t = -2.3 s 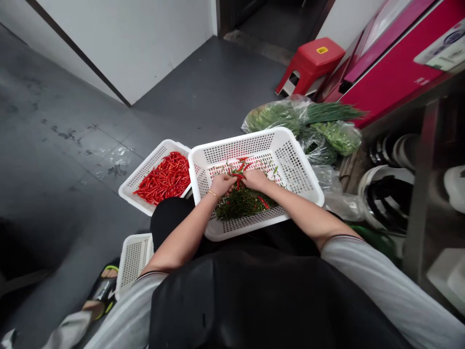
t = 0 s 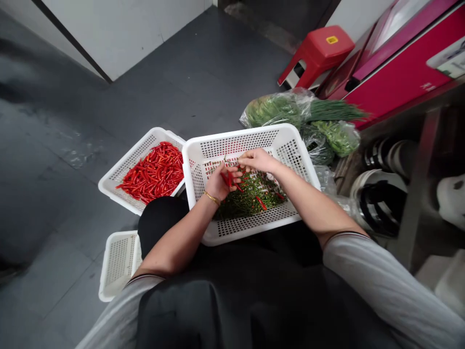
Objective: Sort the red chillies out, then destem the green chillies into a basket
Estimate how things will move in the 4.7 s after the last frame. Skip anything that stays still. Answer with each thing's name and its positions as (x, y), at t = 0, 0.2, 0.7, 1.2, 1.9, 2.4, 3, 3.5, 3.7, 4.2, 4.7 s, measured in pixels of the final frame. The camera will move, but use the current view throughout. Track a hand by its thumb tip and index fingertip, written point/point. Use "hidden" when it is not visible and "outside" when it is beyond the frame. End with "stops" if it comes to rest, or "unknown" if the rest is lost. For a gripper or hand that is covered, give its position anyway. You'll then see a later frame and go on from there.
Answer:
handful of red chillies: (230, 180) (227, 181) (232, 178) (220, 178) (222, 182) (225, 186) (226, 183) (226, 183) (230, 177) (233, 179) (231, 187)
left hand: (227, 161)/(236, 171) (227, 164)/(233, 173) (247, 178)/(244, 181) (221, 162)/(228, 167) (223, 163)/(229, 174) (230, 166)/(234, 177) (241, 173)/(239, 179) (242, 178)/(239, 180) (248, 178)/(241, 181) (247, 182)/(242, 181) (239, 171)/(241, 182)
right hand: (242, 160)/(242, 164) (251, 165)/(251, 163) (241, 187)/(245, 188) (242, 182)/(249, 183) (240, 188)/(245, 188) (237, 178)/(241, 177) (270, 176)/(265, 178) (250, 184)/(252, 182) (247, 178)/(250, 182) (267, 177)/(271, 178) (265, 180)/(267, 178)

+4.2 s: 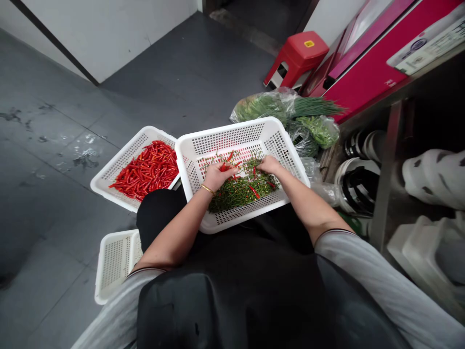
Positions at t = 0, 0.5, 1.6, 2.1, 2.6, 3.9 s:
handful of red chillies: (225, 169) (222, 176) (227, 170) (232, 169) (211, 166) (218, 163)
left hand: (237, 171)/(232, 171) (229, 161)/(231, 172) (243, 172)/(238, 173) (249, 174)/(241, 177) (218, 158)/(222, 161) (230, 158)/(223, 165)
right hand: (257, 169)/(261, 170) (255, 171)/(257, 170) (237, 175)/(245, 178) (246, 158)/(249, 162) (259, 194)/(256, 192) (233, 165)/(234, 168)

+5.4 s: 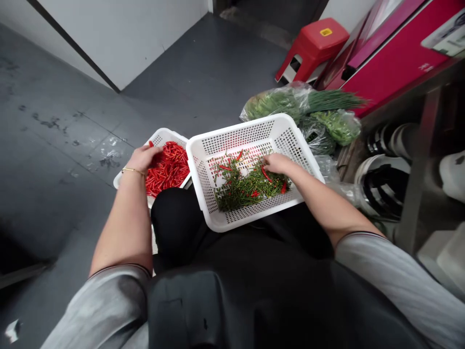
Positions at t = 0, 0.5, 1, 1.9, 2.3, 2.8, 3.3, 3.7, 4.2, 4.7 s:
handful of red chillies: hidden hidden (214, 160) (197, 150) (208, 152) (226, 161) (221, 159) (239, 173) (207, 159) (221, 158)
right hand: (264, 168)/(264, 166) (254, 164)/(258, 169) (241, 157)/(238, 156) (228, 174)/(226, 170) (248, 160)/(251, 159) (229, 155)/(231, 161) (247, 172)/(247, 170) (251, 172)/(251, 173) (248, 163)/(247, 164) (235, 160)/(237, 161)

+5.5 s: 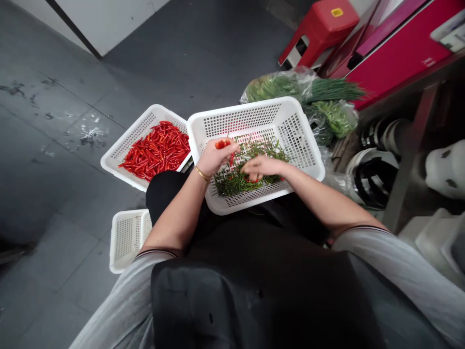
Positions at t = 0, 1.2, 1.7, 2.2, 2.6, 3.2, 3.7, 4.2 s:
handful of red chillies: (223, 145) (228, 148) (237, 149) (228, 142) (226, 143) (225, 137) (225, 150) (243, 144)
left hand: (243, 147)/(236, 153) (243, 149)/(237, 154) (254, 153)/(244, 156) (243, 138)/(237, 143) (243, 146)/(236, 148) (244, 137)/(235, 139) (243, 148)/(236, 151) (260, 145)/(253, 145)
right hand: (242, 170)/(241, 173) (255, 173)/(255, 170) (248, 158)/(249, 158) (251, 153)/(252, 161) (255, 172)/(257, 171) (258, 164)/(259, 164) (250, 157)/(252, 159) (253, 149)/(251, 153)

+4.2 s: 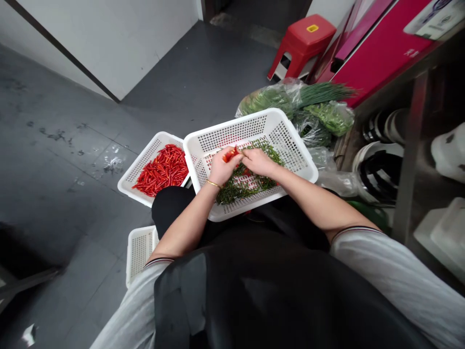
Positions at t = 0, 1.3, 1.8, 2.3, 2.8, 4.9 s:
large white perforated basket: (249, 163) (249, 163) (248, 164) (245, 164) (233, 147) (218, 109)
handful of red chillies: (230, 155) (212, 163) (157, 154) hidden hidden hidden
clear plastic bag: (335, 179) (335, 179) (335, 179) (335, 179) (335, 179) (331, 144)
left hand: (245, 154)/(239, 155) (225, 157)/(222, 160) (171, 155)/(167, 154) (206, 175)/(204, 169) (202, 176)/(203, 162) (188, 151)/(182, 130)
right hand: (243, 158)/(243, 162) (238, 171)/(240, 173) (280, 143)/(281, 143) (294, 160)/(293, 159) unknown

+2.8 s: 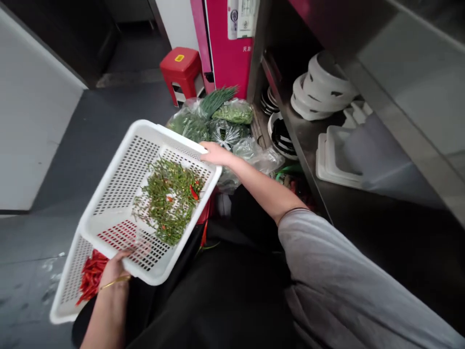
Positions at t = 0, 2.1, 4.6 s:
large white perforated basket: (151, 201) (91, 190) (163, 183)
clear plastic bag: (260, 161) (232, 146) (160, 90)
left hand: (133, 251)/(130, 235) (82, 251)/(70, 230) (144, 122)/(147, 124)

